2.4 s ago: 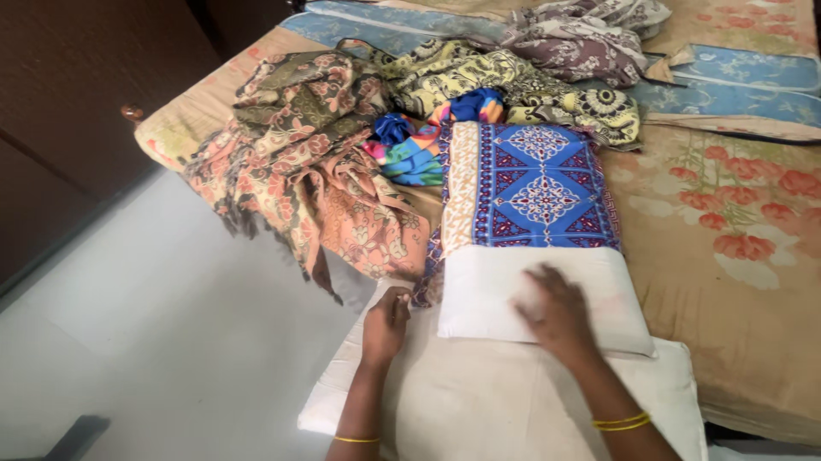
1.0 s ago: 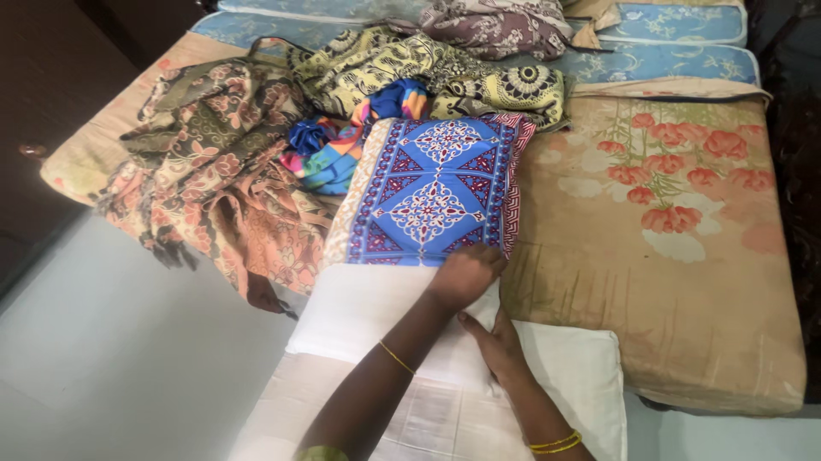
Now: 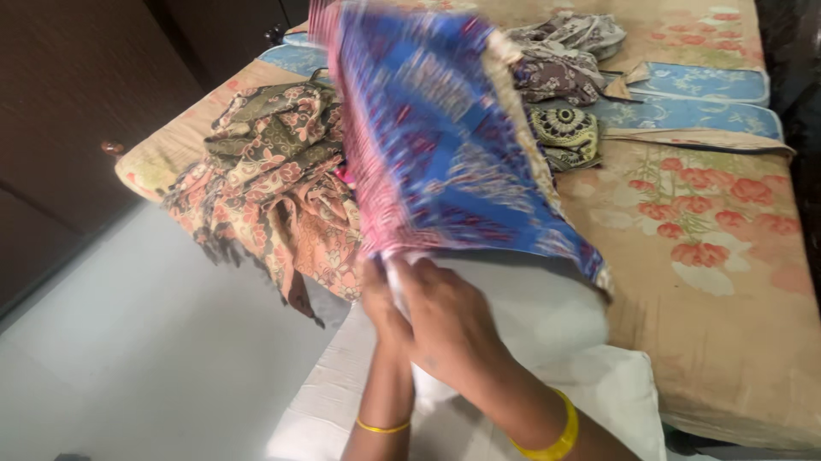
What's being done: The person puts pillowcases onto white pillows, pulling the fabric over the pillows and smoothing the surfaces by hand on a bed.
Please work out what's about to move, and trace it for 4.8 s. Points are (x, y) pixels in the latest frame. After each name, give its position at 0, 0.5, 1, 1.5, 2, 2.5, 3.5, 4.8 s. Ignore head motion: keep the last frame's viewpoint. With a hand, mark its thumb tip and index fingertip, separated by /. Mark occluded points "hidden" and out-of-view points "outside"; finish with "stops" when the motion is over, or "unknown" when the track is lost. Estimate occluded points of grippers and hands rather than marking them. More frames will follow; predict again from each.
blue patterned pillowcase: (449, 147) (432, 222) (428, 228) (426, 226) (423, 232) (415, 232) (438, 256) (433, 268)
white pillow: (520, 307) (478, 331) (488, 333) (506, 334) (499, 345) (507, 339) (501, 363) (462, 392)
left hand: (377, 248)/(397, 233) (414, 306)/(369, 278) (382, 286)/(373, 271) (424, 317)/(405, 319) (475, 318)/(459, 282) (550, 279)/(533, 260) (517, 333)/(510, 290) (369, 361)/(362, 331)
right hand: (397, 304)/(413, 268) (497, 294)/(523, 281) (440, 396)/(417, 330) (445, 382)/(439, 319) (555, 302)/(562, 304) (542, 320)/(534, 317) (534, 337)/(544, 320) (575, 334)/(563, 325)

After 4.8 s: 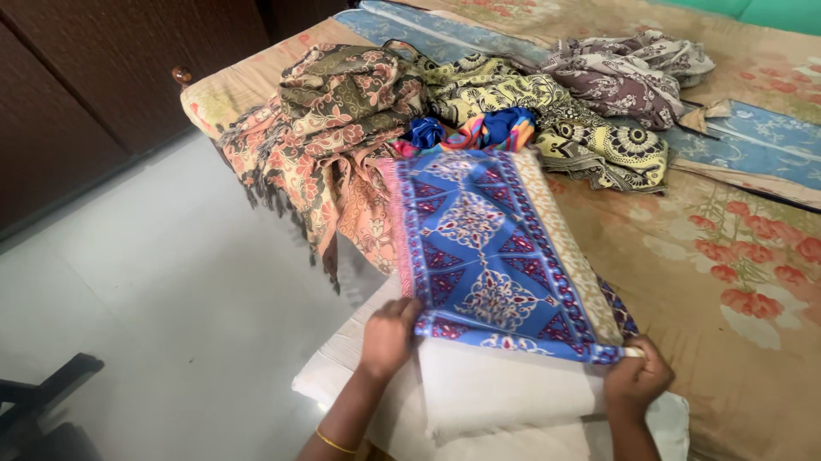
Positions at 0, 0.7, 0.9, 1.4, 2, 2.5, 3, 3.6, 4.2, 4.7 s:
blue patterned pillowcase: (500, 256) (550, 309) (556, 307) (545, 294) (530, 271) (530, 271) (534, 270) (558, 323) (542, 321) (535, 253)
white pillow: (507, 384) (583, 454) hidden hidden hidden hidden hidden hidden outside (502, 352)
left hand: (419, 332)/(419, 302) (516, 439)/(520, 408) (492, 332)/(493, 328) (469, 183)/(466, 173) (470, 155)/(466, 156) (513, 175)/(488, 170) (510, 165)/(504, 150) (509, 265)/(483, 236) (512, 383)/(460, 319) (457, 251)/(449, 229)
right hand: (636, 355)/(623, 344) (512, 277)/(514, 253) (505, 262)/(530, 227) (505, 257)/(527, 227) (509, 253)/(528, 224) (510, 251)/(530, 224) (507, 257)/(526, 226) (548, 272)/(581, 255) (650, 323)/(665, 332) (610, 321)/(638, 326)

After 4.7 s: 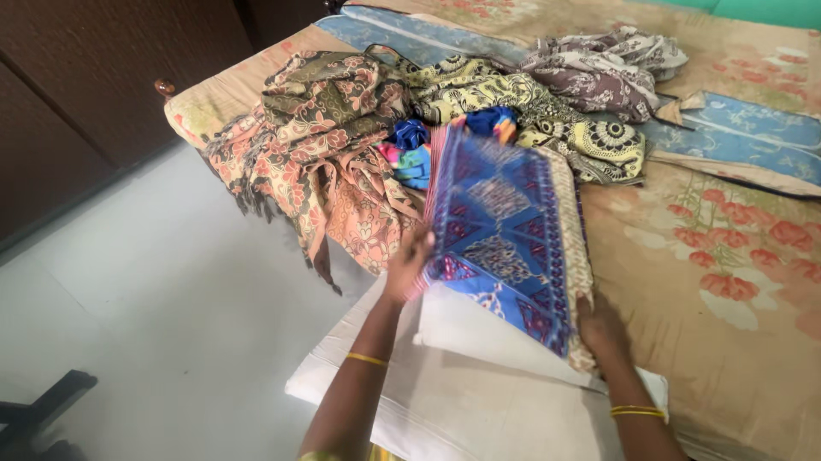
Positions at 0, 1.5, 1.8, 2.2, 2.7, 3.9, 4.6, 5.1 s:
blue patterned pillowcase: (507, 237) (497, 232) (520, 202) (561, 118) (480, 201) (472, 192) (494, 202) (497, 207)
white pillow: (481, 330) (498, 333) (531, 265) (592, 246) (489, 302) (502, 293) (521, 307) (501, 311)
left hand: (434, 237)/(426, 218) (417, 278)/(427, 282) (421, 276)/(417, 255) (437, 288)/(419, 246) (413, 283)/(400, 273) (463, 336)/(464, 283) (460, 328)/(436, 263) (420, 284)/(414, 274)
right hand: (578, 297)/(604, 301) (459, 343)/(456, 286) (531, 280)/(547, 251) (693, 248)/(679, 230) (519, 329)/(529, 327) (456, 243)/(453, 237) (471, 290)/(478, 274) (591, 279)/(588, 261)

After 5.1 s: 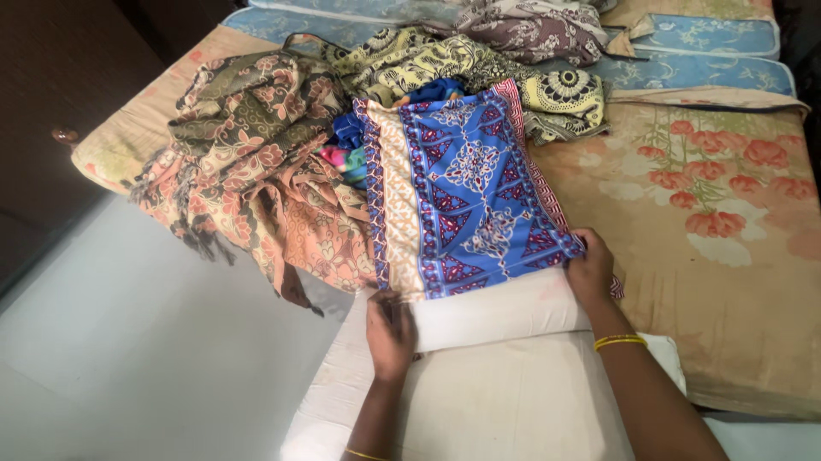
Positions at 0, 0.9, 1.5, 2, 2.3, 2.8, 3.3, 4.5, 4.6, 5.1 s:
blue patterned pillowcase: (464, 199) (506, 189) (473, 206) (456, 211) (453, 217) (459, 223) (446, 177) (465, 221) (464, 223) (464, 247)
white pillow: (494, 311) (487, 305) (495, 345) (516, 327) (526, 336) (498, 341) (486, 257) (518, 324) (518, 325) (536, 333)
left hand: (402, 304)/(393, 296) (400, 269)/(398, 261) (420, 326)/(412, 323) (415, 342)/(417, 334) (399, 349)/(394, 340) (426, 369)/(409, 345) (402, 287)/(357, 260) (451, 391)/(447, 358) (450, 395)/(451, 362) (450, 382)/(431, 353)
right hand: (580, 251)/(572, 233) (548, 265)/(549, 257) (560, 279)/(570, 296) (457, 296)/(452, 286) (471, 329)/(469, 328) (547, 303)/(564, 287) (602, 251)/(573, 247) (462, 389)/(456, 378) (460, 394)/(457, 384) (509, 376)/(527, 374)

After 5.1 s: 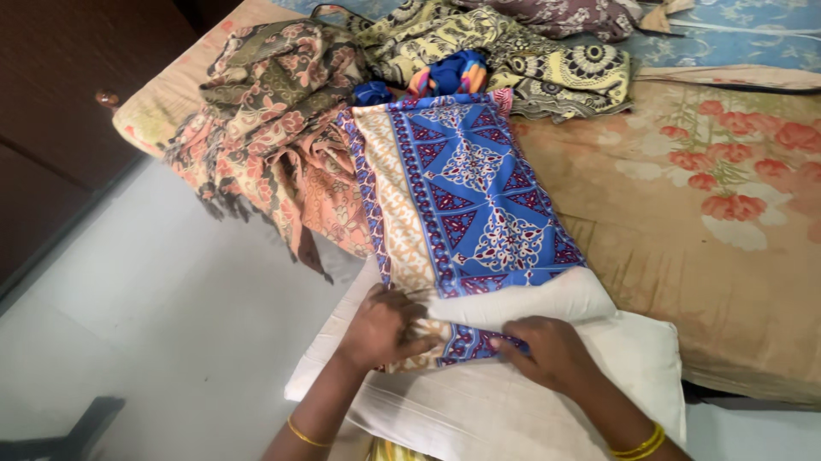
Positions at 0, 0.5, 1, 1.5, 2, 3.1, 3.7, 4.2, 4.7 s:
blue patterned pillowcase: (462, 218) (469, 216) (468, 176) (456, 222) (452, 233) (443, 248) (468, 248) (476, 245) (476, 218)
white pillow: (526, 303) (538, 295) (548, 245) (459, 296) (438, 316) hidden hidden hidden hidden
left hand: (438, 344)/(423, 317) (454, 345)/(434, 325) (533, 308)/(550, 264) (584, 314)/(587, 286) (562, 311)/(573, 299) (400, 347)/(406, 333) (385, 333)/(389, 320) (426, 332)/(401, 319) (452, 335)/(448, 286)
right hand: (497, 344)/(516, 344) (571, 323)/(572, 310) (542, 306)/(554, 305) (531, 347)/(545, 338) (548, 332)/(564, 328) (487, 306)/(496, 269) (590, 332)/(582, 328) (620, 294)/(617, 294) (560, 252)/(575, 221)

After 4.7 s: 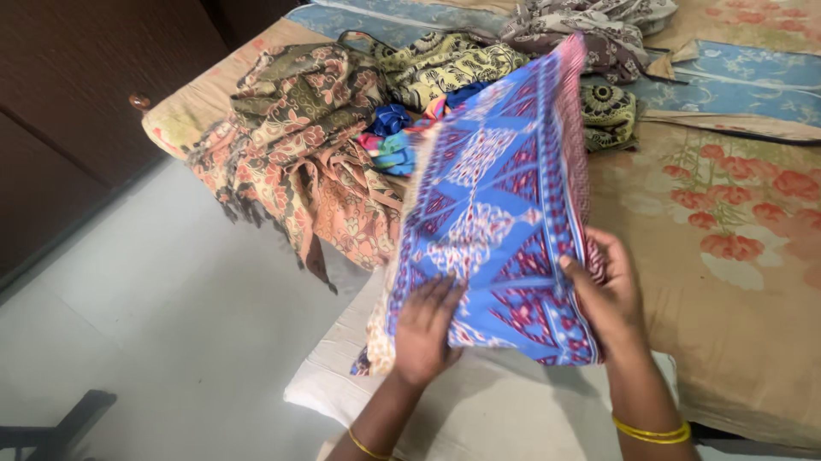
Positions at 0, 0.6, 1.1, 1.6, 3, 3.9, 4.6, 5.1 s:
blue patterned pillowcase: (488, 224) (579, 279) (576, 302) (566, 304) (499, 285) (501, 290) (497, 286) (505, 288)
left hand: (457, 335)/(458, 285) (411, 252)/(417, 248) (410, 275)/(406, 275) (398, 292)/(409, 290) (480, 218)/(455, 192) (484, 218)/(459, 192) (418, 261)/(394, 234) (348, 310)/(335, 299)
right hand: (565, 261)/(580, 234) (501, 266)/(530, 222) (520, 263)/(544, 235) (560, 282)/(592, 250) (638, 214)/(638, 235) (664, 228)/(667, 232) (561, 262)/(589, 238) (594, 345)/(598, 316)

